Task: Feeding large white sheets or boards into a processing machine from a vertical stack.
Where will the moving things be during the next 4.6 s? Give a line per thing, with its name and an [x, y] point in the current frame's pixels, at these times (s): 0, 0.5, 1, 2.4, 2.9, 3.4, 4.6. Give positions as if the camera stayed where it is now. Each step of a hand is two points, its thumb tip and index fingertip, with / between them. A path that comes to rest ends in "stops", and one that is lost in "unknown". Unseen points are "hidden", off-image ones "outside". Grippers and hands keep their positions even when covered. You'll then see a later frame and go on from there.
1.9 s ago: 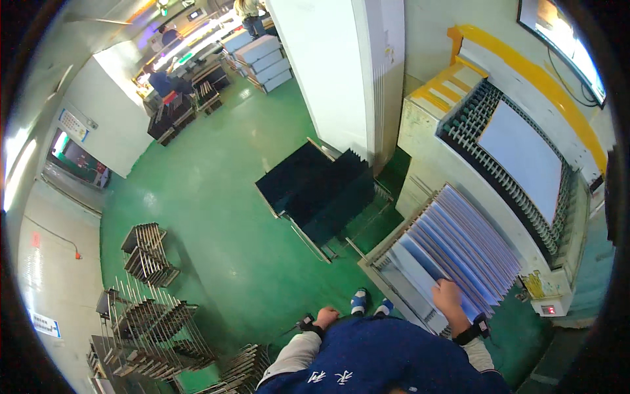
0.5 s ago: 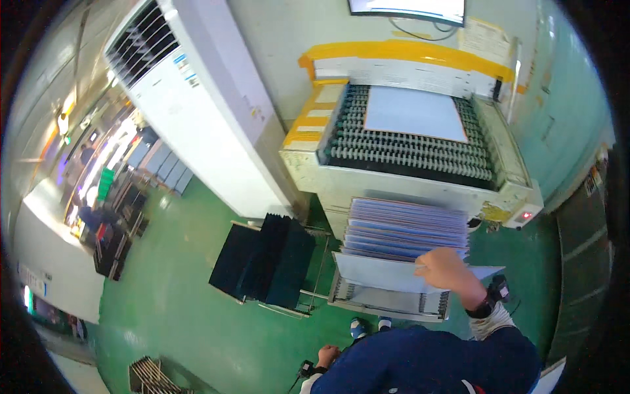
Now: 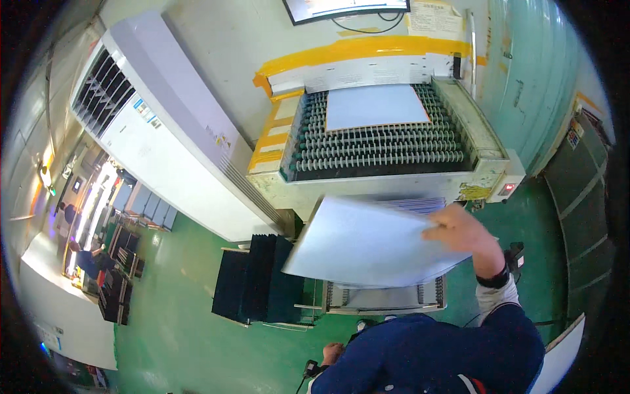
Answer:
large white board with copper edge: [369, 243] [383, 163] [400, 157] [384, 133] [366, 133] stops
right hand: [428, 236]/[426, 231] [433, 203]/[430, 196] [412, 210]/[408, 209] [392, 181]/[385, 188] [389, 188]/[382, 197] [380, 276]/[377, 272] [386, 278]/[390, 277]

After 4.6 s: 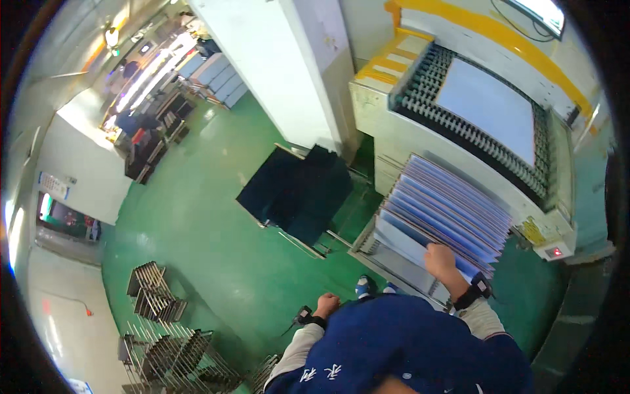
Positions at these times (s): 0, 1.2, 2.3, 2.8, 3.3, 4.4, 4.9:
large white board with copper edge: [418, 249] [448, 243] [514, 174] [511, 155] [505, 136] [504, 129] [494, 113]
right hand: [428, 254]/[432, 255] [485, 245]/[489, 235] [498, 221]/[498, 215] [480, 203]/[473, 202] [479, 186]/[472, 186] [483, 170]/[474, 170] [476, 181]/[467, 181]

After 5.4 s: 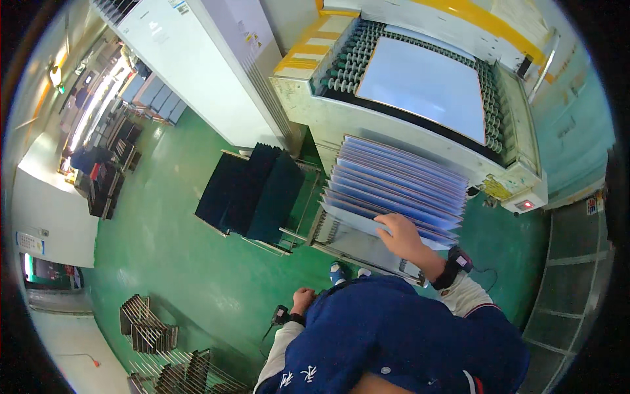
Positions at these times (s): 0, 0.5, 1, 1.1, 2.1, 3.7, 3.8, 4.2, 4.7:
large white board with copper edge: [379, 229] [378, 224] [367, 227] [369, 225] [369, 223] [430, 120] [426, 116] [440, 107] [446, 98]
left hand: [312, 291]/[313, 292] [310, 293]/[311, 293] [316, 298]/[316, 299] [316, 298]/[316, 299] [315, 293]/[316, 294] [297, 284]/[295, 282] [302, 281]/[301, 279] [300, 283]/[299, 282] [300, 284]/[301, 285]
right hand: [381, 230]/[380, 220] [387, 230]/[391, 229] [390, 230]/[394, 228] [389, 229]/[393, 227] [411, 223]/[420, 219] [425, 166]/[423, 164] [429, 165]/[425, 164] [424, 156]/[414, 160] [425, 146]/[416, 149]

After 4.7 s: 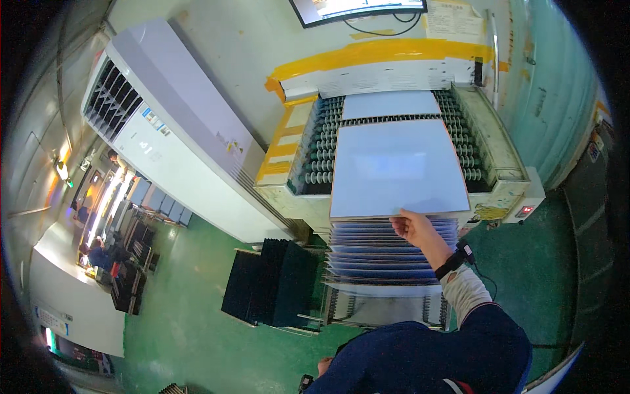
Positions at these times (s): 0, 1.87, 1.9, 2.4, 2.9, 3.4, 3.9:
large white board with copper edge: [398, 167] [336, 185] stops
large white board with copper edge: [384, 290] [381, 290] [381, 290] [381, 291] [378, 293] [373, 284] [391, 271]
left hand: [332, 359]/[333, 359] [335, 365]/[337, 364] [335, 365]/[337, 364] [339, 366]/[340, 366] [344, 371]/[345, 371] [342, 369]/[344, 370] [343, 363]/[345, 364]
right hand: [403, 210]/[396, 215] [381, 297]/[379, 289] [381, 298]/[379, 291] [381, 304]/[377, 296] [381, 301]/[381, 292] [386, 286]/[390, 284] [418, 257]/[423, 249]

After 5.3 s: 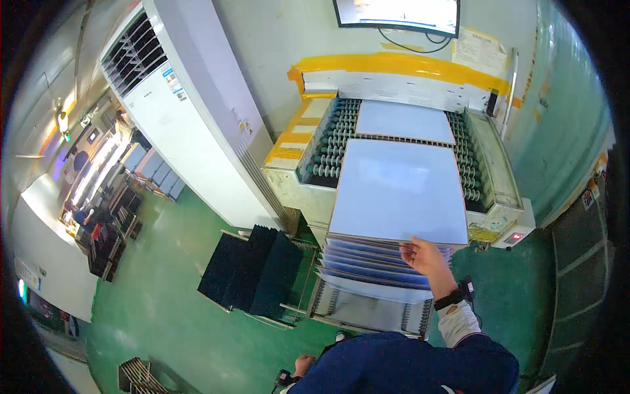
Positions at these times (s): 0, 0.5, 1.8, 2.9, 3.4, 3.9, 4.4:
large white board with copper edge: [401, 190] [404, 182] [404, 172] [406, 119] stops
right hand: [417, 238]/[412, 239] [415, 228]/[408, 229] [414, 210]/[407, 212] [376, 291]/[374, 281] [379, 289]/[382, 280] [385, 284]/[389, 280] [395, 280]/[398, 272]

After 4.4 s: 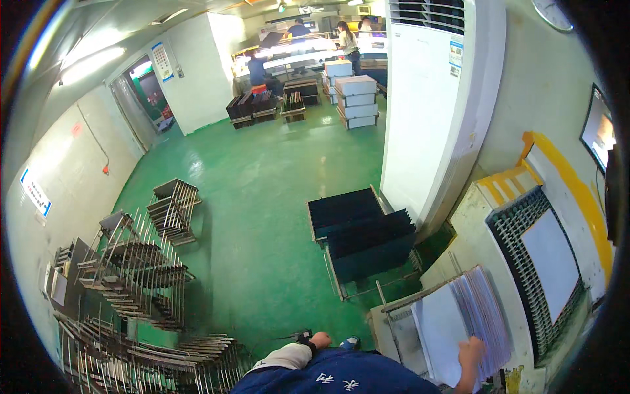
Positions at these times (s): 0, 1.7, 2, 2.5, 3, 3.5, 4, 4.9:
large white board with copper edge: [445, 333] [527, 307] [532, 303] [541, 293] [545, 287] [547, 284] [552, 268] [552, 268]
right hand: [462, 347]/[468, 345] [485, 346]/[486, 343] [491, 338]/[486, 335] [502, 320]/[496, 318] [508, 313]/[502, 312] [513, 309]/[507, 307] [499, 310]/[491, 309] [448, 334]/[455, 327]

